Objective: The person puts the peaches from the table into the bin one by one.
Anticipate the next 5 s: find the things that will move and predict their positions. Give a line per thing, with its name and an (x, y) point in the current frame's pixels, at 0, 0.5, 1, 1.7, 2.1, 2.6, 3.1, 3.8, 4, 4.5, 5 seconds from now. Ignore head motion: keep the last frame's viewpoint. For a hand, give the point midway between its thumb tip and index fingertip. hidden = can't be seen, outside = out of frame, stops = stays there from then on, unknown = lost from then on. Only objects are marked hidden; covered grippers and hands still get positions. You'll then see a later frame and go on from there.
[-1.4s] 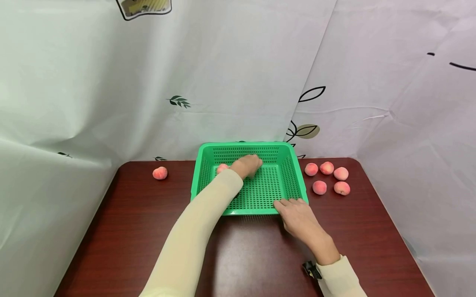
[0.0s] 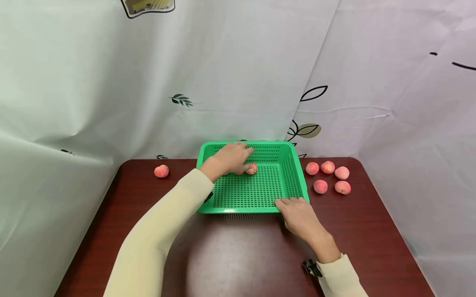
pink peach: (161, 171) (161, 171) (161, 171) (161, 171) (161, 171) (161, 171) (164, 171) hidden hidden hidden (167, 159)
left hand: (250, 158) (238, 151) (216, 154) (180, 156) (165, 164) (163, 170) (166, 169) (163, 170) (162, 170) (163, 166) (167, 158)

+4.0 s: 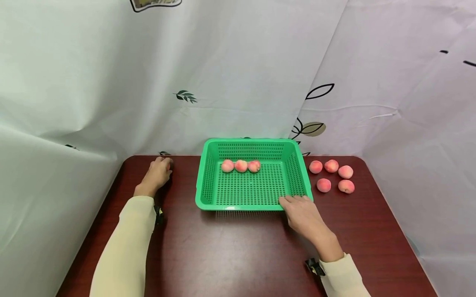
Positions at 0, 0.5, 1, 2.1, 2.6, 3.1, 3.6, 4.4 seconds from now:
pink peach: hidden hidden (171, 155) (201, 135) (225, 132) hidden hidden hidden
left hand: (166, 166) (167, 162) (171, 154) (204, 142) (228, 138) (249, 144) (261, 155) (277, 163)

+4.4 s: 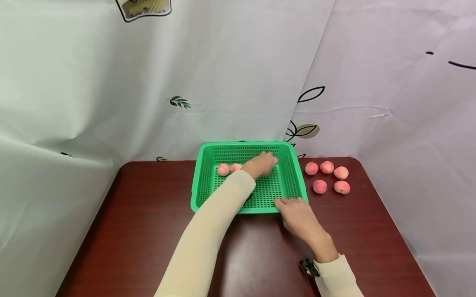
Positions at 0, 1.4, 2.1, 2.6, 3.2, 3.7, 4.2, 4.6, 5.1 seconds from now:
left hand: (272, 166) (272, 171) (271, 169) (272, 168) (272, 165) (266, 159) (257, 160) (250, 167) (240, 187)

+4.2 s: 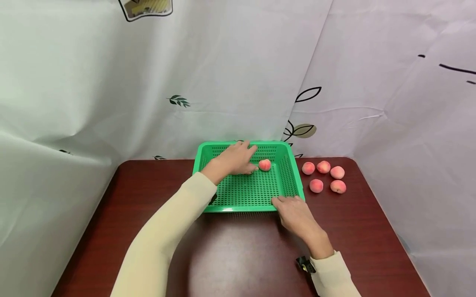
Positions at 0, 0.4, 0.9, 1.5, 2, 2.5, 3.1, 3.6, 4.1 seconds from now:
left hand: (255, 158) (248, 166) (239, 185) (229, 202) (223, 206) (212, 212) stops
right hand: (279, 210) (279, 211) (279, 210) (279, 210) (279, 211) (278, 210) (275, 211) (272, 210) (294, 191)

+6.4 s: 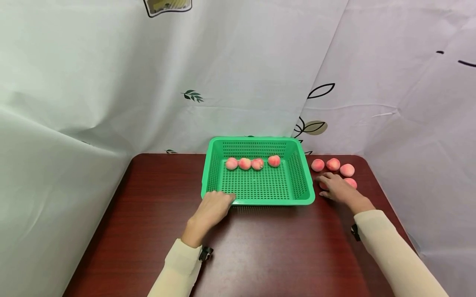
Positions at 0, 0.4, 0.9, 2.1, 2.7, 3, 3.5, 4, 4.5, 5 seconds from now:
pink peach: (324, 184) hidden hidden (315, 160) (286, 158) (272, 159) (257, 160) (244, 169) (236, 174) hidden
right hand: (317, 188) (315, 186) (317, 187) (307, 161) (278, 161) (264, 163) (249, 165) (237, 175) (228, 179) (222, 183)

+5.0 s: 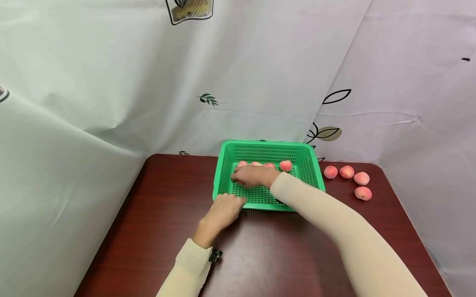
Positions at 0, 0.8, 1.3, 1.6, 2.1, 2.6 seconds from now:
right hand: (234, 186) (229, 187) (230, 188) (229, 187) (230, 186) (227, 178)

